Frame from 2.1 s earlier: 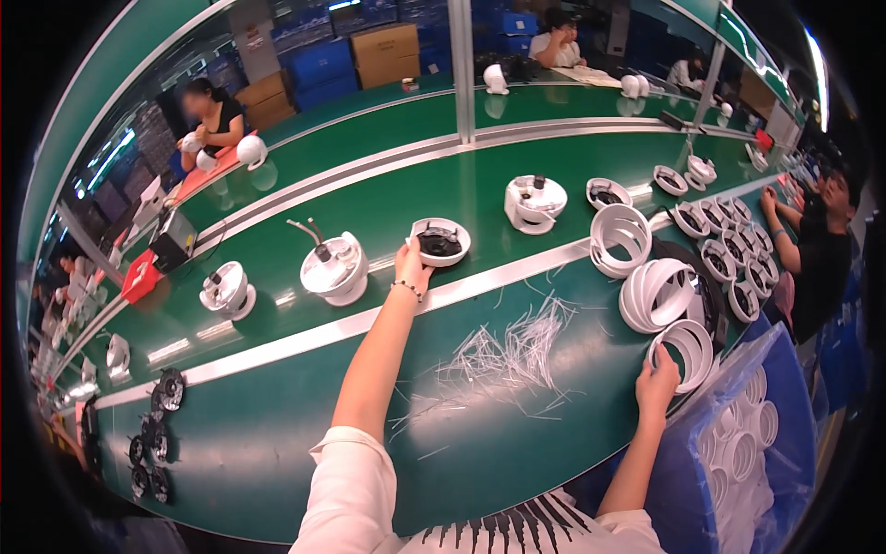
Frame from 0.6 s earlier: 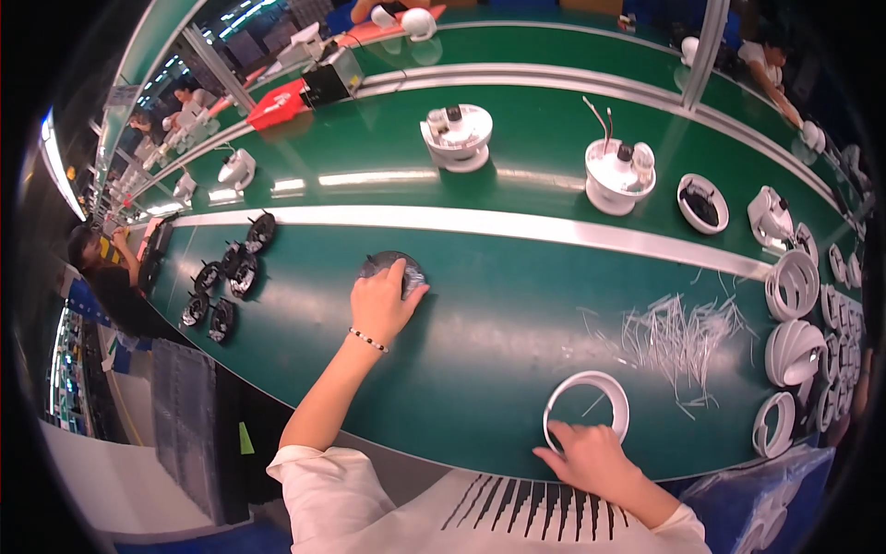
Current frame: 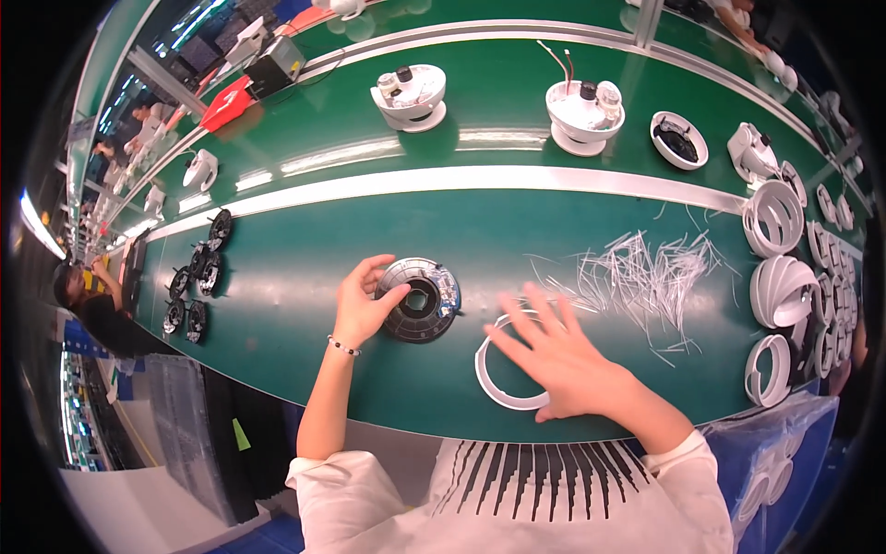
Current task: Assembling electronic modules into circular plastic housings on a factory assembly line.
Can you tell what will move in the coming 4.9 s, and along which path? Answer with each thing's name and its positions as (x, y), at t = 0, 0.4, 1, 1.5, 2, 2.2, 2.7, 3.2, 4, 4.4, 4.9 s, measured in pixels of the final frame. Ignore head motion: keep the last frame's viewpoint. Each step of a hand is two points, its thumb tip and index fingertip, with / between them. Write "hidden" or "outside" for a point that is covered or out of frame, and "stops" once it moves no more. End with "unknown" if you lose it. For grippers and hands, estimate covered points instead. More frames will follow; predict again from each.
white plastic housing ring: (519, 360) (559, 294) (511, 300) (461, 302) (411, 373) (402, 382) (419, 319) (393, 133) (387, 93) stops
black round electronic module: (417, 299) (468, 292) (497, 305) (515, 305) (525, 311) (520, 316) (525, 279) (469, 133) (482, 107) stops
black round electronic module: (201, 259) (201, 259) (201, 259) (201, 259) (201, 259) (201, 259) (201, 259) (201, 259) (199, 256) (198, 260) (237, 265)
black round electronic module: (180, 283) (180, 283) (180, 283) (180, 283) (180, 283) (180, 283) (180, 283) (180, 283) (174, 283) (175, 278) (205, 266)
black round electronic module: (210, 273) (210, 273) (210, 273) (210, 273) (210, 273) (210, 273) (210, 273) (210, 273) (210, 273) (210, 273) (259, 310)
left hand: (405, 290)/(393, 262) (445, 274)/(445, 258) (454, 265)/(507, 265) (479, 264)/(523, 268) (475, 257)/(544, 262) (493, 270)/(538, 271) (498, 238)/(531, 251) (439, 123)/(444, 121) (208, 243)/(183, 250) (206, 252)/(193, 266) (252, 266)/(233, 258)
right hand: (546, 409)/(495, 331) (519, 364)/(570, 249) (489, 369)/(530, 251) (509, 361)/(544, 245) (532, 369)/(535, 252) (528, 371)/(527, 259) (535, 319)/(531, 287) (520, 386)/(517, 343) (458, 417)/(419, 374) (442, 417)/(423, 379) (434, 416)/(410, 376)

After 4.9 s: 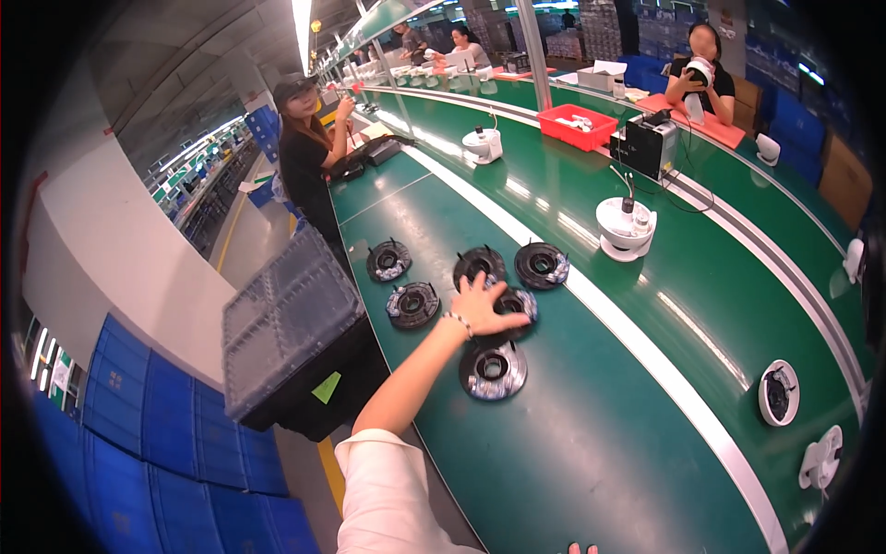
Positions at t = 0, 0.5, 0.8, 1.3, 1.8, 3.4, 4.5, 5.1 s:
black round electronic module: (541, 265) (541, 265) (559, 270) (613, 362) (613, 362) (613, 362) (611, 355) (625, 326)
black round electronic module: (512, 307) (581, 425) stops
black round electronic module: (479, 269) (541, 369) stops
black round electronic module: (493, 368) (492, 438) stops
black round electronic module: (413, 305) (413, 305) (413, 305) (413, 305) (412, 295) (482, 407) stops
black round electronic module: (389, 260) (389, 260) (389, 260) (389, 260) (393, 256) (463, 338) stops
left hand: (524, 325)/(502, 285) (604, 348)/(583, 296) (574, 294)/(568, 267) (473, 248)/(446, 226) (427, 276)/(401, 259) unknown

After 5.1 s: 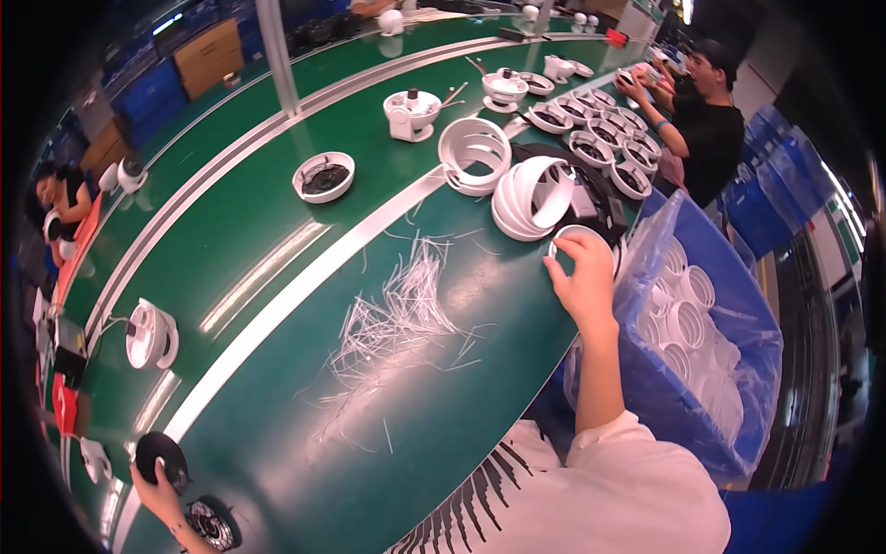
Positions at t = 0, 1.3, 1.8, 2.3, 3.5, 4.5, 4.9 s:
black round electronic module: (162, 463) (250, 448) (260, 537) outside outside (291, 502) (301, 485)
white plastic housing ring: (581, 256) (380, 434) outside outside outside (278, 516) (291, 496)
left hand: (154, 466)/(135, 462) (261, 466)/(239, 451) (277, 540)/(251, 553) outside outside (258, 527)/(266, 474) (293, 509)/(269, 451)
right hand: (550, 260)/(559, 244) (396, 461)/(411, 451) (262, 550)/(238, 538) outside/(195, 537) outside/(228, 547) (341, 523)/(247, 469) (340, 512)/(280, 439)

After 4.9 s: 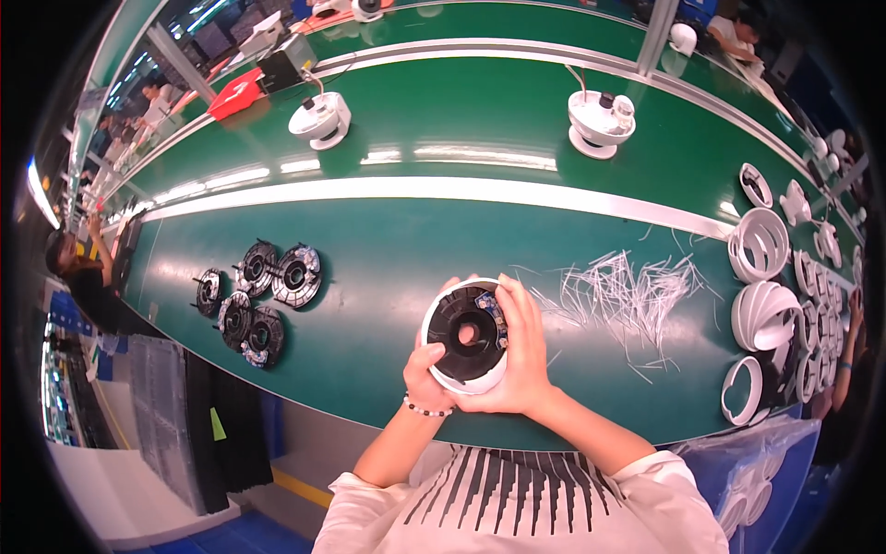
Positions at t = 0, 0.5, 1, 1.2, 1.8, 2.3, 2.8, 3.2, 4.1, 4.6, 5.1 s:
black round electronic module: (468, 334) (502, 300) (528, 314) (506, 320) (477, 342) (479, 346) (479, 346) (479, 346) (479, 346) (479, 346) hidden
black round electronic module: (296, 274) (296, 274) (296, 274) (296, 274) (296, 274) (296, 274) (297, 263) (165, 281) (158, 264) (384, 376) (359, 370)
white plastic housing ring: (467, 337) (509, 305) (529, 317) (507, 322) (479, 341) (476, 344) (476, 344) (476, 344) (476, 344) (476, 344) hidden
white plastic housing ring: (742, 391) (742, 391) (742, 391) (742, 391) (751, 381) (792, 378) (405, 228) (391, 199) (527, 183) (142, 222) (119, 265)
left hand: (436, 344)/(459, 283) (454, 261)/(498, 269) (485, 290)/(507, 313) (461, 297)/(484, 285) (426, 322)/(427, 288) (316, 265)/(282, 235) (292, 259)/(278, 239) (163, 299)/(162, 289) (163, 273)/(160, 265) (365, 366)/(365, 342) (350, 378)/(333, 364)
right hand: (455, 382)/(503, 287) (528, 334)/(521, 310) (554, 342)/(540, 323) (532, 351)/(524, 339) (737, 363)/(756, 363) (771, 377)/(776, 374) (458, 305)/(469, 285) (455, 263)/(444, 243) (565, 247)/(563, 239) (188, 228)/(190, 222) (142, 274)/(144, 270)

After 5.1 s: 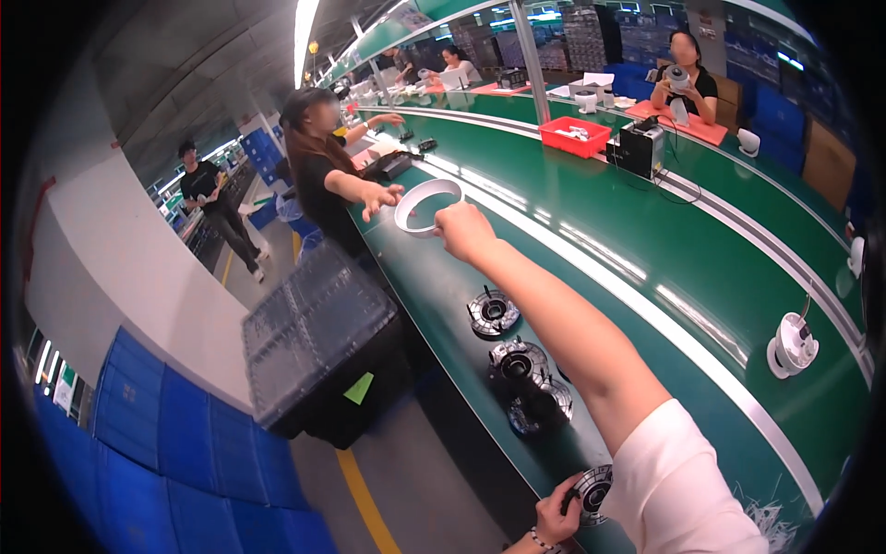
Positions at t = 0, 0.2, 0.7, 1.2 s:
black round electronic module: (592, 493) (585, 488) (599, 495) (634, 438)
white plastic housing ring: (429, 206) (404, 198) (389, 154) hidden
left hand: (576, 492)/(576, 473) (576, 484)/(574, 465) (583, 489)/(583, 469) (618, 462)/(602, 417)
right hand: (437, 233)/(442, 232) (426, 218)/(429, 216) (490, 270)/(482, 244) outside/(710, 503)

